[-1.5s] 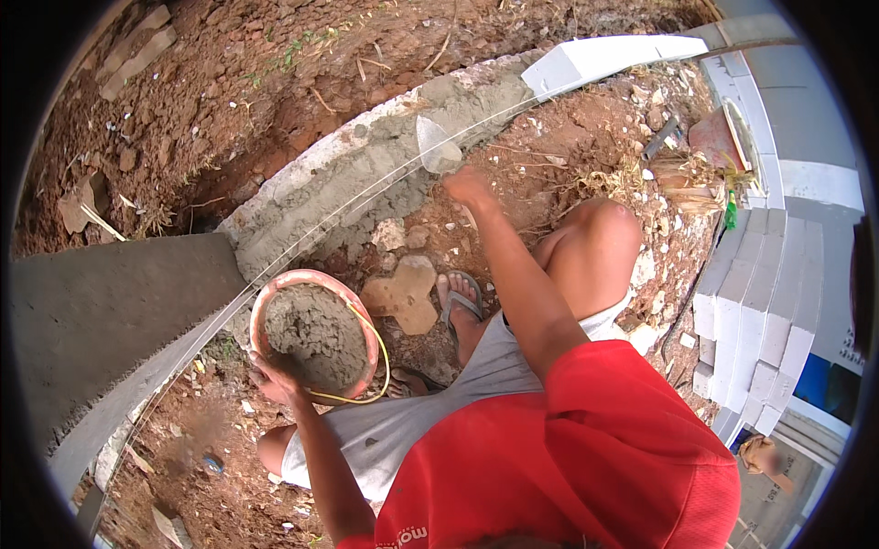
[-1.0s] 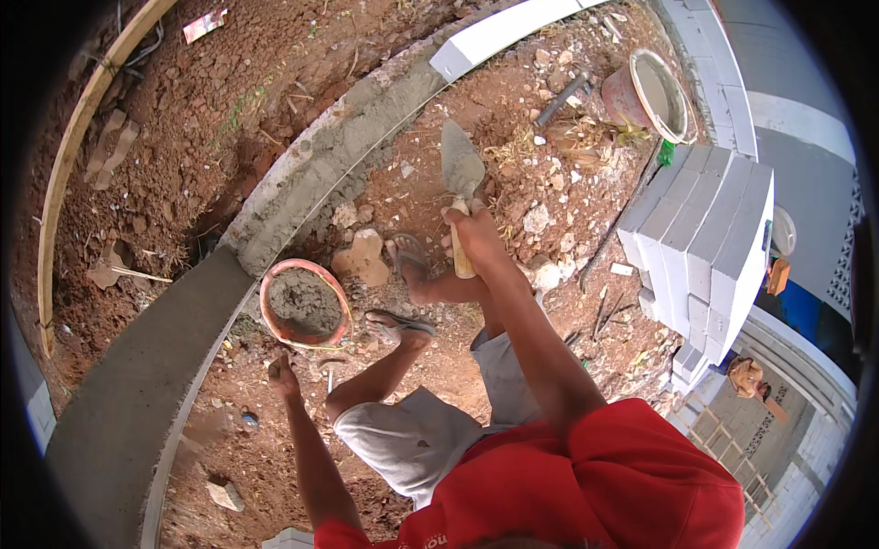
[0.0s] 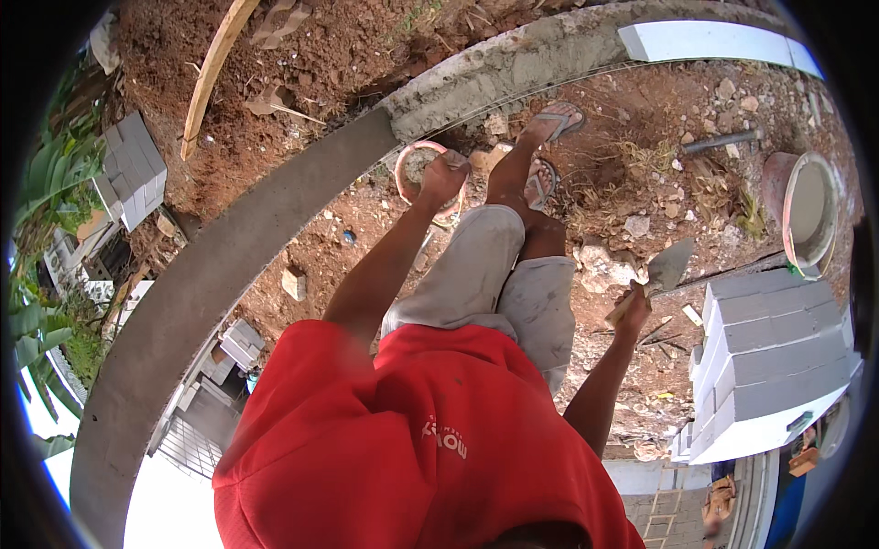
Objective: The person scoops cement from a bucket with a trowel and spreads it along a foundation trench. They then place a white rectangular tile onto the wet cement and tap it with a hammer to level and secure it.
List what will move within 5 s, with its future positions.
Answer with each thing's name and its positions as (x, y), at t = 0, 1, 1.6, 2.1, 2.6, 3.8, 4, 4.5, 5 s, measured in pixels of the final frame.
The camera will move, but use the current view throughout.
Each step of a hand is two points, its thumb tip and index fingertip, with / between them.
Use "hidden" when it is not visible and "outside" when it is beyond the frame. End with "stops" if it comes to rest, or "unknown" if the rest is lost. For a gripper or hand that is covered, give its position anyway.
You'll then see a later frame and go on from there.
trowel with wooden handle: (657, 279) (638, 276) (681, 275) (670, 255) stops
metal claw hammer: (721, 140) (721, 140) (721, 140) (721, 140) (729, 144) outside (656, 8) (686, 10) (719, 59)
left hand: (470, 165)/(460, 160) (488, 152)/(477, 133) (540, 92)/(537, 82) (656, 49)/(627, 16) (656, 52)/(630, 21) (641, 46)/(616, 20) (645, 49)/(620, 23) (637, 49)/(609, 27) (643, 49)/(621, 32)
right hand: (635, 282)/(631, 286) (612, 278)/(608, 281) (654, 267)/(647, 270) (657, 190)/(655, 194) (705, 142)/(720, 159) (638, 1)/(632, 0) (665, 22)/(642, 10) (659, 23)/(663, 24) (690, 73)/(687, 81)

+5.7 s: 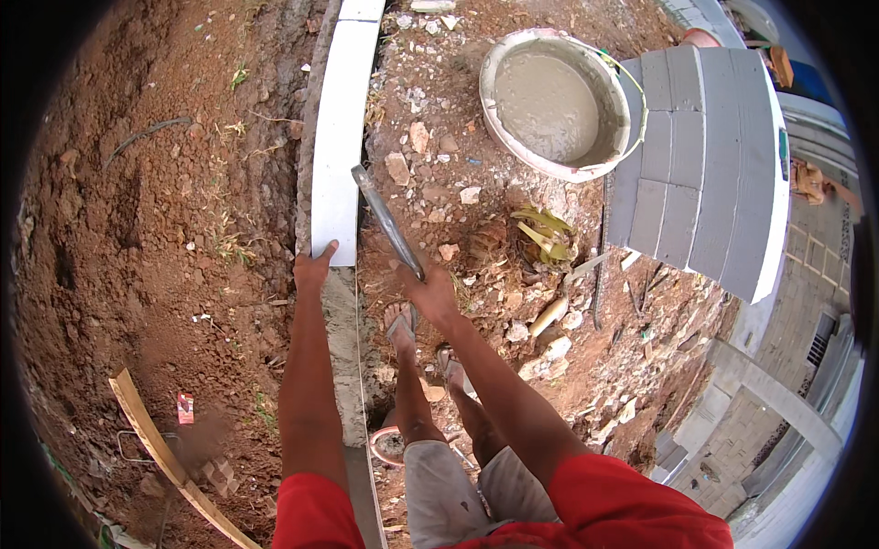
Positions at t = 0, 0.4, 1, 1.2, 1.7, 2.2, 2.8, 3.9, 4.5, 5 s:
trowel with wooden handle: (563, 299) (563, 299) (563, 299) (563, 299) (563, 299) (563, 299) (563, 299) (563, 299) (621, 138) (586, 171)
metal claw hammer: (387, 222) (473, 304) (571, 316) (578, 277) (545, 281) stops
left hand: (336, 243)/(315, 248) (365, 261)/(343, 234) (370, 461)/(357, 464) (409, 498)/(398, 499) (450, 497)/(444, 495) (463, 486)/(460, 485) (453, 487)/(454, 483) (407, 477)/(409, 474) (389, 473)/(390, 469) (385, 448)/(388, 446)
right hand: (397, 266)/(403, 257) (487, 344)/(497, 342) (559, 353)/(561, 352) (559, 303)/(563, 302) (535, 288)/(537, 284) (556, 297)/(552, 279) (568, 365)/(563, 356) (548, 296)/(556, 299) (637, 188)/(646, 173) (580, 157)/(575, 167)

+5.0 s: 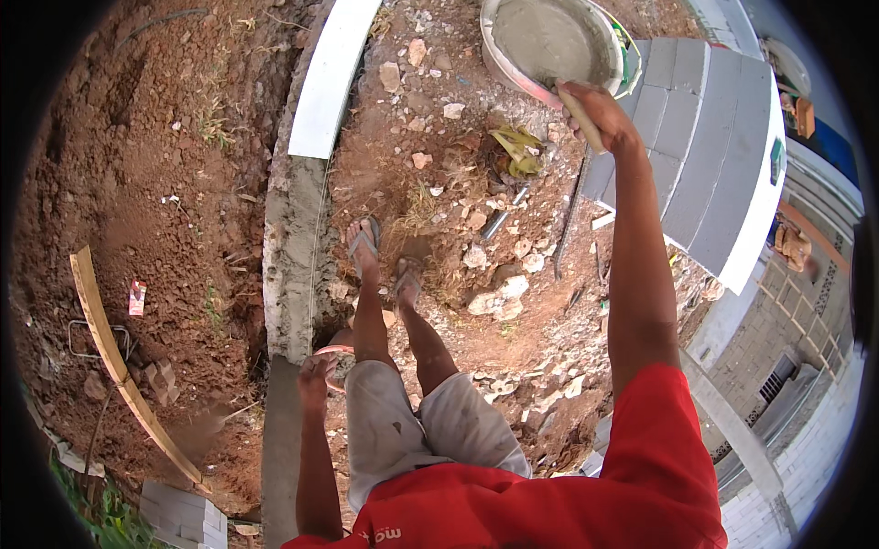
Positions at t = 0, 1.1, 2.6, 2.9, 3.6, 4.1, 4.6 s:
trowel with wooden handle: (566, 96) (322, 211) (309, 178) (503, 25) (575, 79) (335, 246) (312, 342)
left hand: (325, 357)/(328, 356) (376, 397)/(380, 392) (380, 401)/(385, 399) (366, 398)/(369, 396) (348, 396)/(352, 397) (397, 409)/(401, 406) (412, 426)/(418, 422)
right hand: (562, 83)/(556, 94) (318, 232)/(320, 232) (310, 236)/(327, 221) (504, 93)/(529, 79) (576, 124)/(569, 125) (366, 305)/(363, 293) (317, 363)/(325, 357)

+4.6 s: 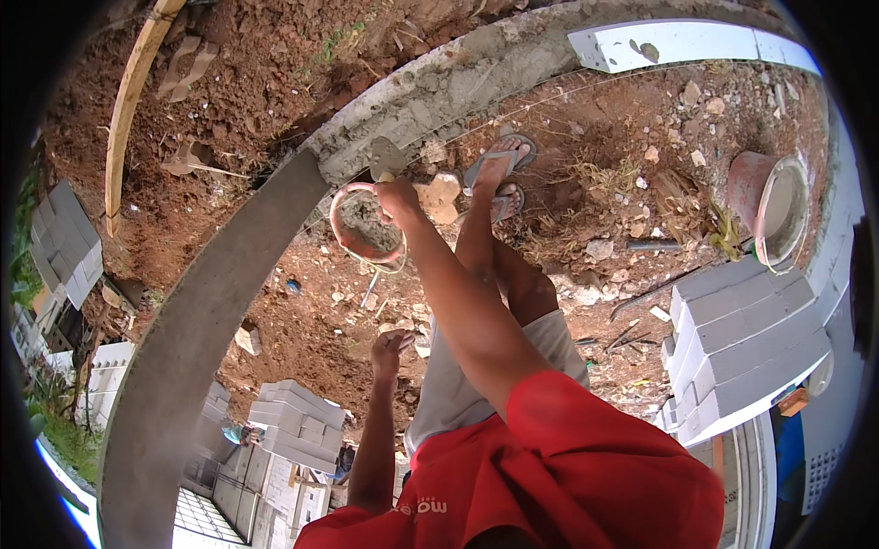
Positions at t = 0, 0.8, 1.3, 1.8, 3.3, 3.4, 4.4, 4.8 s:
trowel with wooden handle: (386, 165) (715, 130) (768, 253) stops
white rectangular block: hidden (727, 432) (727, 432) (727, 432) (700, 501) (696, 511) (702, 445) (721, 448)
left hand: (400, 329)/(403, 330) (363, 212)/(366, 208) (562, 112)/(551, 109) (716, 413)/(721, 360) (639, 509)/(640, 442) (641, 516)/(638, 453) (696, 461)/(696, 398) (666, 452)/(723, 431)
right hand: (374, 188)/(382, 191) (679, 201)/(699, 200) (772, 326)/(759, 317) (692, 430)/(683, 413) (637, 489)/(640, 446) (637, 493)/(641, 450) (689, 433)/(683, 413) (712, 423)/(703, 408)

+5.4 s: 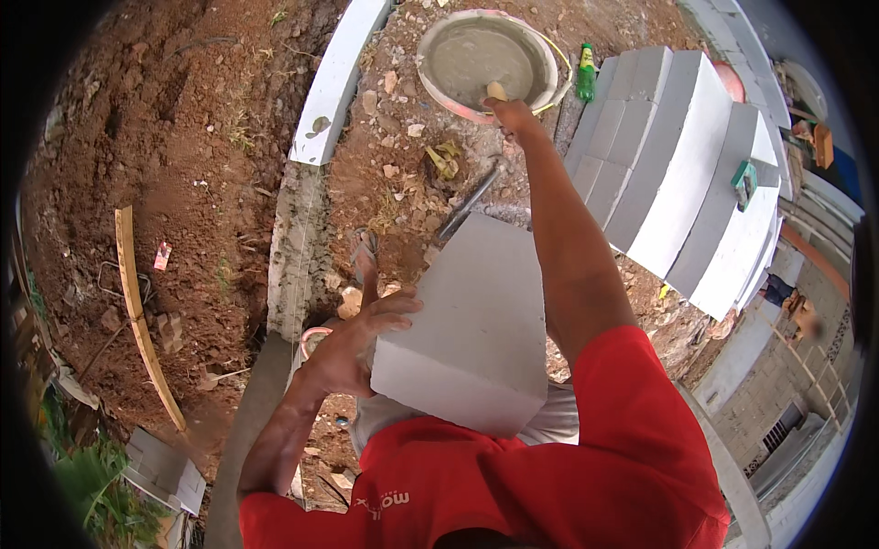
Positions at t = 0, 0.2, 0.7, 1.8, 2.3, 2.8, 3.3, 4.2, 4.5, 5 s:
trowel with wooden handle: (494, 91) (494, 85) (600, 100) (660, 333) (628, 331) (636, 352) (657, 269) (515, 93) stops
white rectangular block: (467, 327) (481, 324) (535, 308) (570, 254) (577, 259) (579, 267) (519, 307) (526, 286) (532, 270) (549, 274)
left hand: (391, 387)/(414, 328) (401, 373)/(434, 315) (462, 325)/(507, 222) (501, 285)/(532, 148) (531, 302)/(548, 177) (525, 310)/(541, 181) (449, 338)/(467, 240) (593, 371)/(620, 317) (602, 370)/(621, 321) (512, 282)/(516, 231)
right hand: (483, 99)/(494, 111) (517, 115)/(513, 123) (621, 204)/(604, 181) (645, 393)/(655, 379) (654, 423)/(662, 398) (659, 433)/(652, 428) (673, 340)/(665, 338) (528, 300)/(556, 251) (545, 334)/(557, 266) (575, 323)/(568, 262)

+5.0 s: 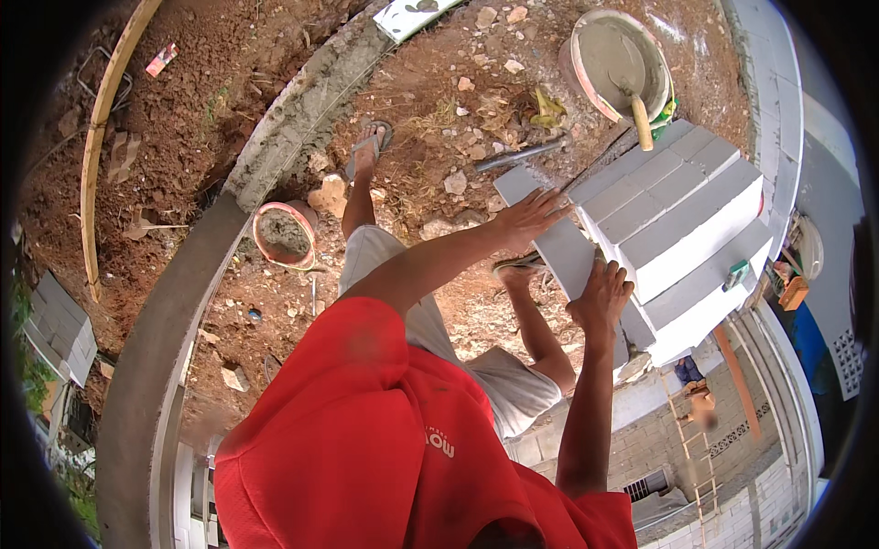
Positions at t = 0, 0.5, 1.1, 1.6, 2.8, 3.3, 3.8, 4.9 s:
metal claw hammer: (522, 154) (522, 154) (522, 154) (522, 154) (522, 154) (522, 154) (522, 154) (417, 127)
white rectangular block: (563, 254) (549, 261) (301, 162) (285, 122) (320, 101) (324, 93) (328, 83) (320, 83)
left hand: (530, 243)/(565, 203) (503, 257)/(541, 223) (272, 230)/(235, 183) (262, 168)/(246, 140) (306, 143)/(285, 120) (350, 100)/(323, 71) (350, 91)/(321, 58) (361, 85)/(321, 55)
right hand: (580, 306)/(601, 254) (595, 342)/(612, 290) (367, 153)/(312, 126) (334, 90)/(302, 79) (357, 77)/(333, 65) (427, 98)/(430, 90) (560, 179)/(556, 183) (406, 154)/(413, 160)

